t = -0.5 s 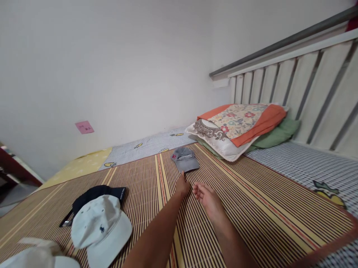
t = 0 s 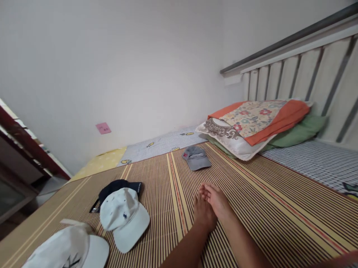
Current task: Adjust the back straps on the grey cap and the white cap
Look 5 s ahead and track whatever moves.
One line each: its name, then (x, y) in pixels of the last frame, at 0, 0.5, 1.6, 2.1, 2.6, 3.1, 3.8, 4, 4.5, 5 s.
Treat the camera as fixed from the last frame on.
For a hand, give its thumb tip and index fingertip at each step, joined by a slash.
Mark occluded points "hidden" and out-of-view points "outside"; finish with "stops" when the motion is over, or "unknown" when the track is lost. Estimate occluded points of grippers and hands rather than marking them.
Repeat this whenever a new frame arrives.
white cap with small polo logo: (124, 217) (124, 217) (124, 217) (124, 217) (124, 217) (124, 220) (127, 214) (130, 212) (156, 207) (173, 205)
left hand: (216, 209)/(212, 192) (228, 263)/(221, 239) outside/(223, 237) outside/(227, 242) (158, 225)/(159, 224) (140, 234)/(142, 233) (140, 223)/(144, 227) (143, 224)/(148, 227) (167, 229)/(175, 236) (176, 234)/(184, 238)
right hand: (202, 185)/(202, 185) (184, 210)/(187, 210) (185, 205)/(185, 207) (187, 202)/(187, 205) (190, 202)/(188, 205) (186, 206)/(184, 209) (185, 206)/(183, 209) (185, 206)/(183, 208) (183, 200)/(182, 206) (186, 196)/(182, 198)

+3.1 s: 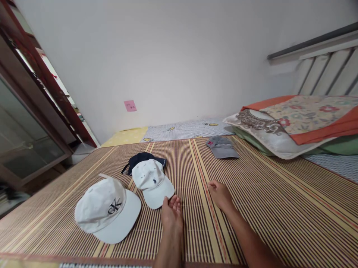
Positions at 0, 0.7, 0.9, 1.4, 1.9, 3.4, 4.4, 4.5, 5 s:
white cap with small polo logo: (153, 182) (157, 178) (161, 177) (187, 177) (201, 180) (206, 203) (201, 201) (200, 199) (206, 197)
left hand: (167, 197)/(170, 196) (172, 187)/(173, 191) (175, 187)/(177, 192) (200, 196)/(205, 204) (210, 202)/(213, 208) (188, 191)/(188, 187) (184, 191)/(186, 188) (183, 190)/(185, 187) (192, 208)/(201, 199)
right hand: (210, 185)/(207, 188) (209, 185)/(207, 187) (209, 185)/(207, 187) (209, 179)/(206, 185) (214, 176)/(208, 178) (216, 180)/(214, 178) (209, 179)/(207, 174) (209, 180)/(208, 174) (220, 182)/(214, 174)

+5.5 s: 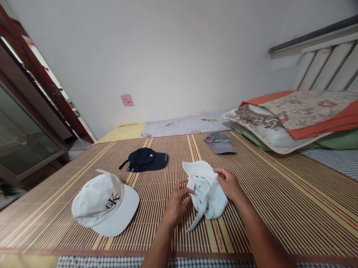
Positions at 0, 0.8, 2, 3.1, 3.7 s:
white cap with small polo logo: (205, 191) (199, 186) stops
left hand: (189, 197)/(195, 195) (189, 187)/(189, 187) (184, 186)/(181, 189) (190, 190)/(187, 189) (182, 185)/(185, 190)
right hand: (218, 177)/(212, 171) (209, 174)/(203, 171) (210, 194)/(209, 197) (199, 183)/(198, 180) (205, 174)/(202, 175)

